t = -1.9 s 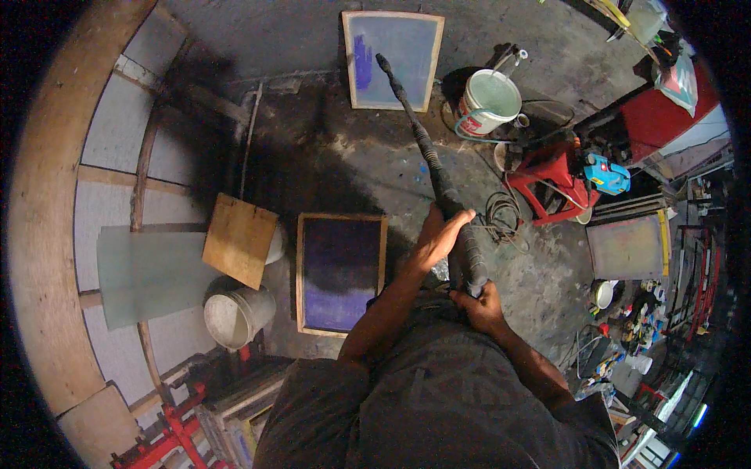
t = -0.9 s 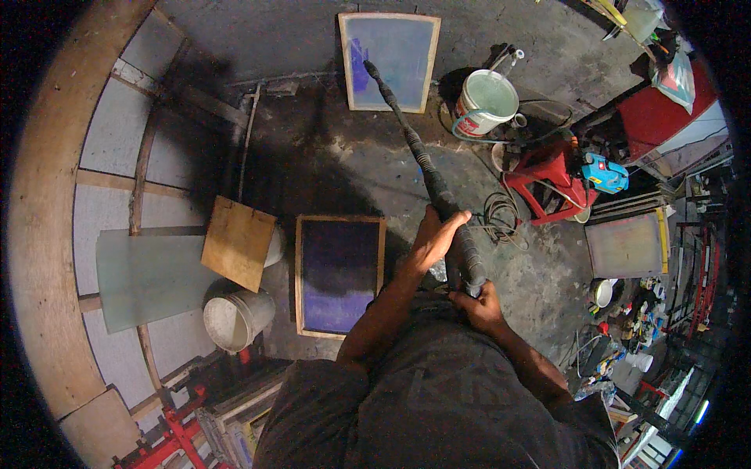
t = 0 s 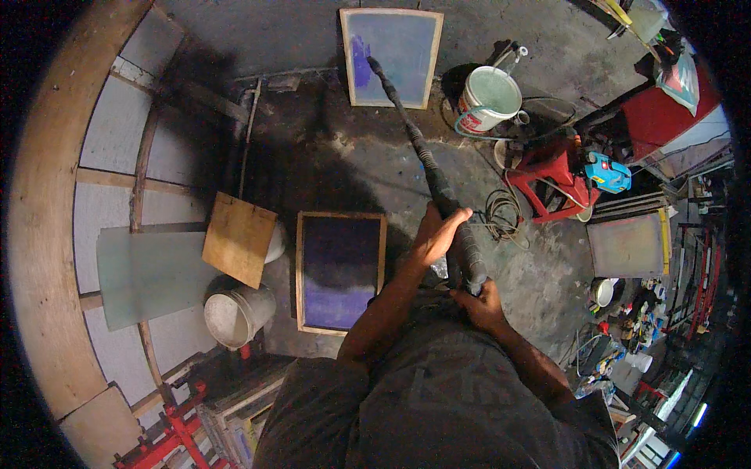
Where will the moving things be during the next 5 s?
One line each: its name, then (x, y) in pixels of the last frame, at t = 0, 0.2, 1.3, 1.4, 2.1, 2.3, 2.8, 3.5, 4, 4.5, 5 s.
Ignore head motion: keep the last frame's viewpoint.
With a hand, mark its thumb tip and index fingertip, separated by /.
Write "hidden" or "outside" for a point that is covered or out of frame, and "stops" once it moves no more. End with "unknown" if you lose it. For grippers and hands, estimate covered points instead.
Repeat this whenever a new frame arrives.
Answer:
black pressure washer spray gun: (435, 177) (436, 175) (436, 177) (442, 177) (436, 194) (431, 199) (425, 196) (425, 199) (433, 200) stops
left hand: (468, 213)/(451, 207) (469, 209)/(452, 202) (469, 211)/(452, 205) (473, 212)/(453, 204) (463, 214)/(456, 220) (456, 213)/(452, 224) (446, 208)/(447, 219) (443, 214)/(441, 222) (451, 216)/(449, 220) stops

